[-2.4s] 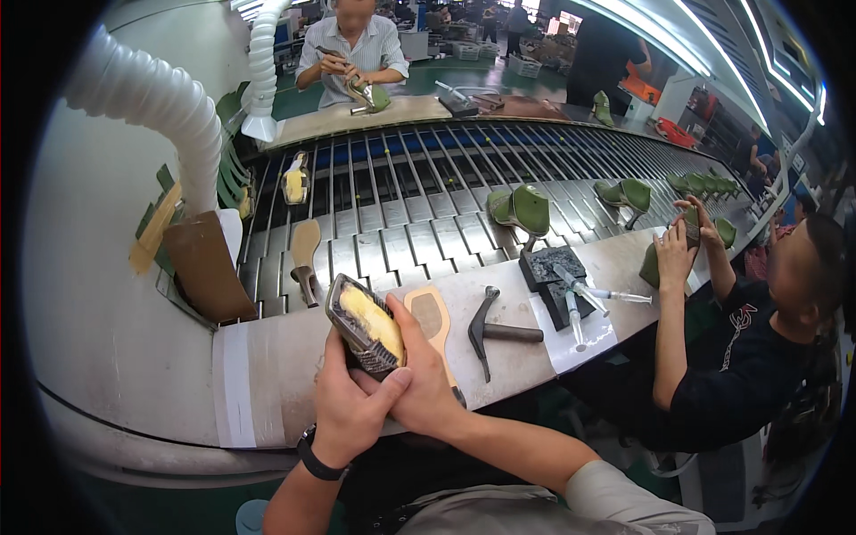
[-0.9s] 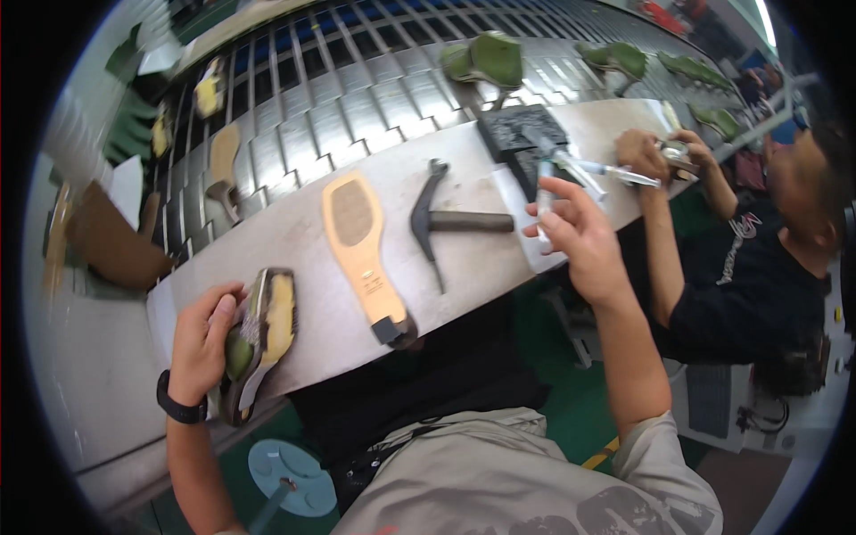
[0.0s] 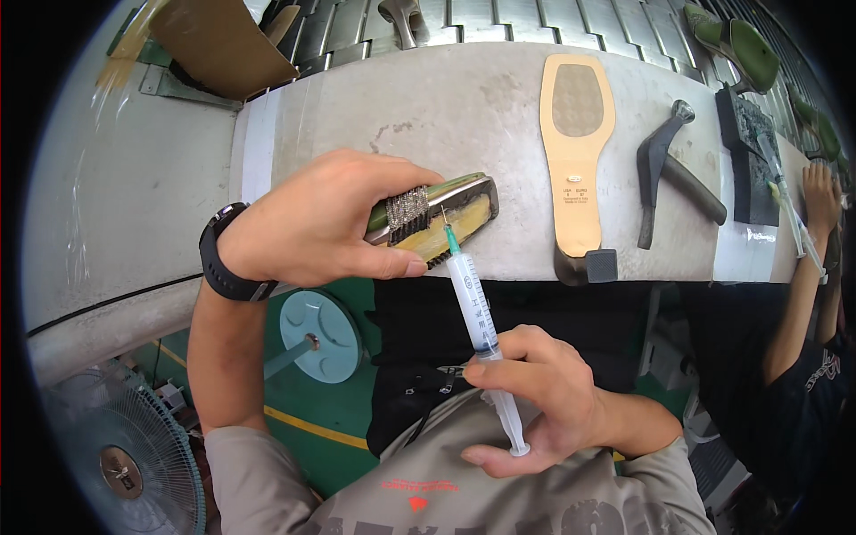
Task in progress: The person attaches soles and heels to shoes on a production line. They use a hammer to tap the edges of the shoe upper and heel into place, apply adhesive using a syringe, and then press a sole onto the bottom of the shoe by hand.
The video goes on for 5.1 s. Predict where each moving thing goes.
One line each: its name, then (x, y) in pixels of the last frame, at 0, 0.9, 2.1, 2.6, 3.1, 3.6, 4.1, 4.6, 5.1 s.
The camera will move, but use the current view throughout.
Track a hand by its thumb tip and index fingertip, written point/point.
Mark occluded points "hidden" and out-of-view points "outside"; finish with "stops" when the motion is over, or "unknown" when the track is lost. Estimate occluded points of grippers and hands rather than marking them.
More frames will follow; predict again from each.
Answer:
shoe upper with rhinestone strap on green last: (421, 222) (427, 219) (427, 218) (427, 218) (429, 216) (411, 200) (411, 194) (422, 193) (446, 189)
adhesive syringe with green needle hub: (477, 318) (474, 315) (475, 314) (472, 318) (471, 313) (465, 274) (442, 262) (462, 278) (842, 252)
left hand: (417, 268)/(437, 187) (416, 271)/(437, 184) (417, 270)/(439, 183) (418, 271)/(439, 184) (420, 269)/(439, 180) (403, 253)/(412, 160) (407, 252)/(417, 159) (415, 255)/(428, 158) (437, 233)/(441, 144)
right hand: (471, 439)/(471, 364) (471, 435)/(468, 370) (462, 437)/(469, 372) (467, 437)/(463, 376) (467, 433)/(463, 369) (488, 326)/(480, 283) (488, 303)/(472, 249) (486, 315)/(481, 264) (805, 288)/(812, 248)

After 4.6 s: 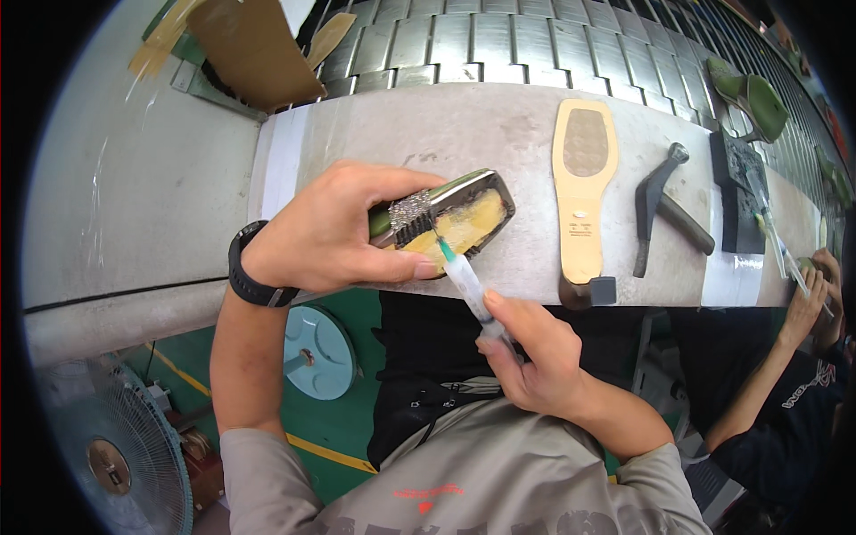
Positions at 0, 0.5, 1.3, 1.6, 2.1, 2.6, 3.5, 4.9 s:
shoe upper with rhinestone strap on green last: (435, 222) (454, 219) (429, 271) (426, 269) (442, 232) stops
adhesive syringe with green needle hub: (475, 297) (784, 252) hidden hidden hidden hidden hidden hidden
left hand: (427, 277)/(440, 191) (443, 259)/(452, 179) (452, 283)/(455, 250) (446, 285)/(454, 246) (460, 259)/(464, 188) (453, 259)/(471, 180) (434, 259)/(464, 186) (439, 261)/(472, 183)
right hand: (486, 334)/(485, 287) (784, 301)/(789, 264) (511, 199)/(508, 161) (467, 201)/(470, 189) (472, 193)/(472, 185) (507, 246)/(511, 203) (470, 223)/(465, 225) (467, 216)/(468, 224)

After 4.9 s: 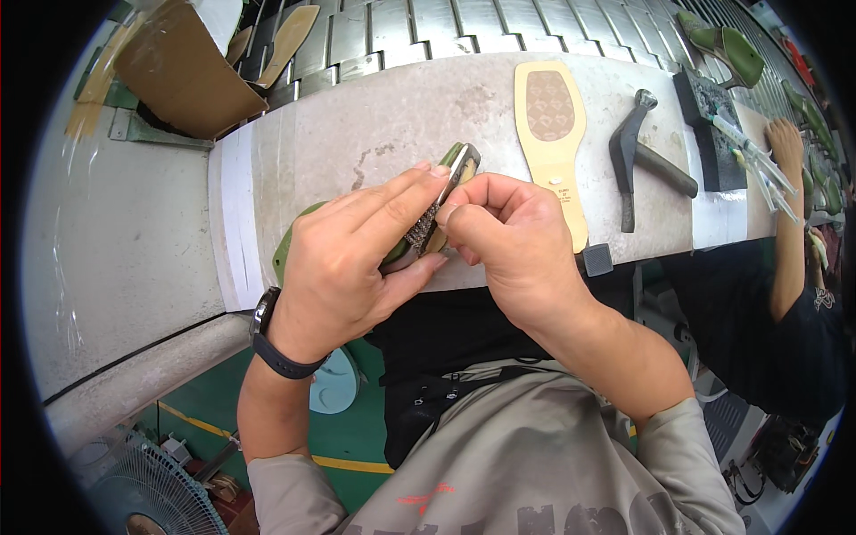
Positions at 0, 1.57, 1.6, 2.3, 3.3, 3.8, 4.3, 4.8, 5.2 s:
shoe upper with rhinestone strap on green last: (417, 227) (463, 108) (465, 111) (442, 178) (468, 227) (504, 275) (492, 229) (527, 189) (527, 188)
tan sole with metallic high heel: (554, 160) (575, 271) (573, 263) (581, 270) (564, 330) (560, 374) (606, 222) (642, 180) (645, 182)
left hand: (421, 255)/(443, 166) (517, 190)/(457, 75) (523, 193)/(462, 76) (429, 204)/(402, 3) (322, 214)/(564, 115) (520, 346)/(570, 222) outside outside (565, 22)/outside
right hand: (444, 202)/(445, 211) (679, 298)/(590, 264) (677, 288)/(582, 260) (577, 293)/(481, 268) (571, 333)/(540, 355) (545, 376)/(534, 392) (653, 185)/(562, 192) (676, 104)/(588, 104) (644, 137)/(576, 115)

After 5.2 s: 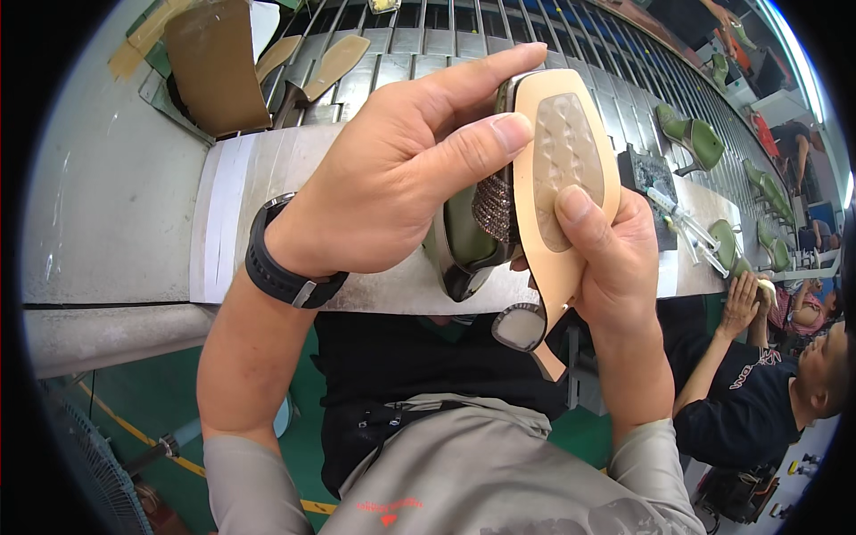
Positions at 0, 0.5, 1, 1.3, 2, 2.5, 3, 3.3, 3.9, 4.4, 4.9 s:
shoe upper with rhinestone strap on green last: (481, 214) (472, 211) (451, 210) (396, 261) (360, 262) (396, 208) (389, 211) (352, 155) (475, 259) (422, 267) (410, 250)
tan sole with metallic high heel: (562, 221) (552, 205) (526, 254) (395, 347) (325, 341) (455, 201) (434, 197) (387, 203) (478, 229) (449, 284) (438, 256)
left hand: (518, 122)/(542, 53) (533, 161)/(547, 65) (478, 222)/(486, 119) (278, 277)/(364, 209) (299, 235)/(275, 203) (421, 8)/(435, 30) (417, 14)/(429, 31) (374, 8)/(397, 19) (316, 173)/(393, 169) (375, 133)/(452, 171) (367, 146)/(446, 181)
right hand: (559, 188)/(520, 175) (559, 177)/(521, 166) (549, 255)/(514, 251) (421, 371)/(434, 351) (354, 353)/(387, 353) (452, 149)/(430, 198) (444, 160)/(423, 201) (408, 191)/(433, 236) (595, 265)/(573, 231) (448, 259)/(449, 200) (440, 249)/(450, 210)

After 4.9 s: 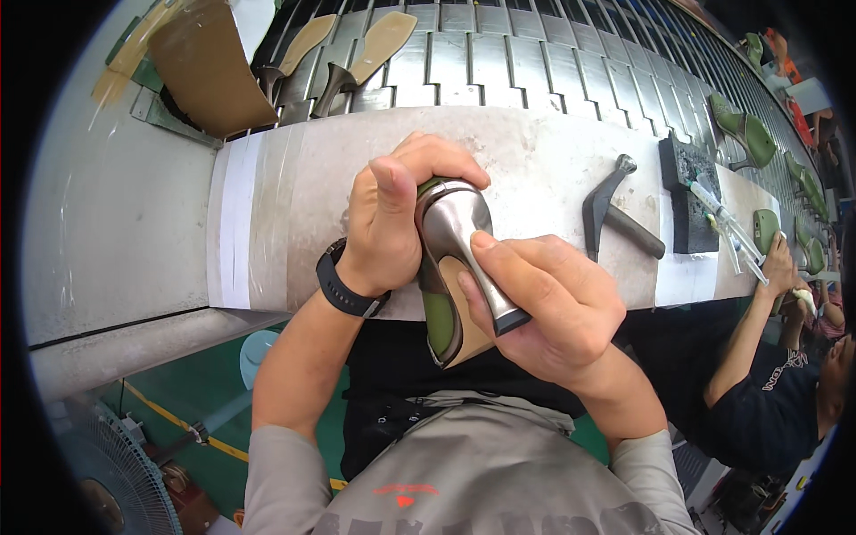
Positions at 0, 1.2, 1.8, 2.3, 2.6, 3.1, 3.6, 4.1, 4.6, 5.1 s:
shoe upper with rhinestone strap on green last: (436, 274) (467, 258) (464, 258) (466, 258) (468, 259) (469, 258) (469, 253) (432, 228) (434, 231) (457, 221)
tan sole with metallic high heel: (468, 281) (513, 235) (511, 243) (512, 242) (515, 240) (515, 239) (514, 240) (442, 265) (448, 272) (466, 262)
left hand: (378, 163)/(478, 184) (517, 119)/(519, 144) (516, 118)/(511, 142) (521, 118)/(515, 142) (520, 117)/(517, 139) (523, 116)/(512, 137) (527, 125)/(515, 135) (442, 299)/(401, 218) (454, 309)/(423, 243) (461, 294)/(441, 222)
right hand: (470, 266)/(481, 232) (507, 162)/(532, 156) (474, 197)/(495, 187) (480, 198)/(496, 187) (497, 216)/(489, 193) (487, 200)/(491, 176) (484, 219)/(491, 195) (455, 273)/(454, 197) (443, 282)/(448, 216) (477, 260)/(469, 190)

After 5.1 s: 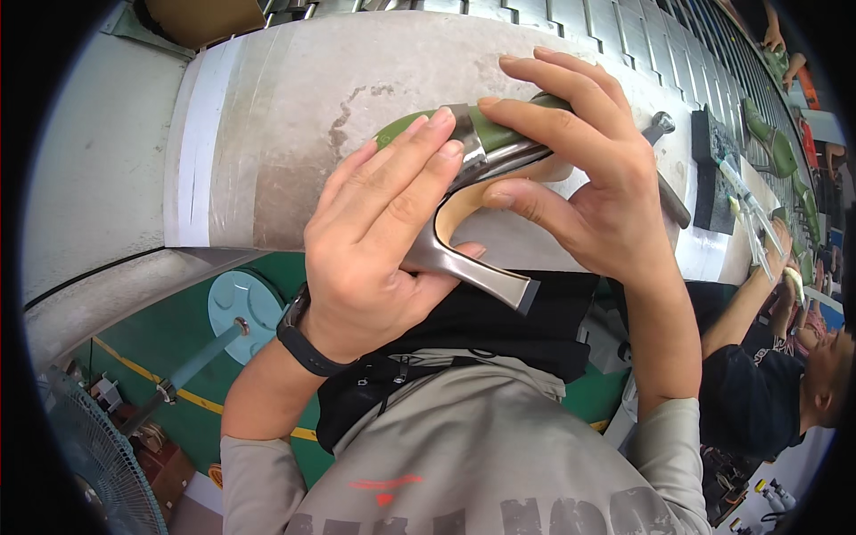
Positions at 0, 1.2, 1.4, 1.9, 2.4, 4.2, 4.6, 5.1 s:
shoe upper with rhinestone strap on green last: (475, 140) (474, 139) (488, 134) (522, 137) (535, 133) (543, 119) (515, 143) (530, 141)
tan sole with metallic high heel: (481, 194) (501, 186) (510, 186) (538, 177) (565, 146) (565, 155) (514, 191) (526, 189)
dark cobbler's hammer: (661, 187) (661, 187) (661, 187) (655, 209) (728, 88) (638, 238) (586, 291) (580, 275)
left hand: (466, 237)/(456, 137) (483, 239)/(472, 161) (487, 279)/(475, 163) (530, 180)/(540, 62) (539, 144)/(544, 65) (543, 118)/(544, 66) (513, 97)/(518, 76) (508, 123)/(510, 101)
right hand: (494, 193)/(497, 102) (497, 196)/(501, 88) (589, 159)/(627, 101) (639, 177)/(642, 136) (676, 96)/(635, 78) (581, 238)/(603, 184) (512, 269)/(542, 221) (524, 272)/(542, 217)

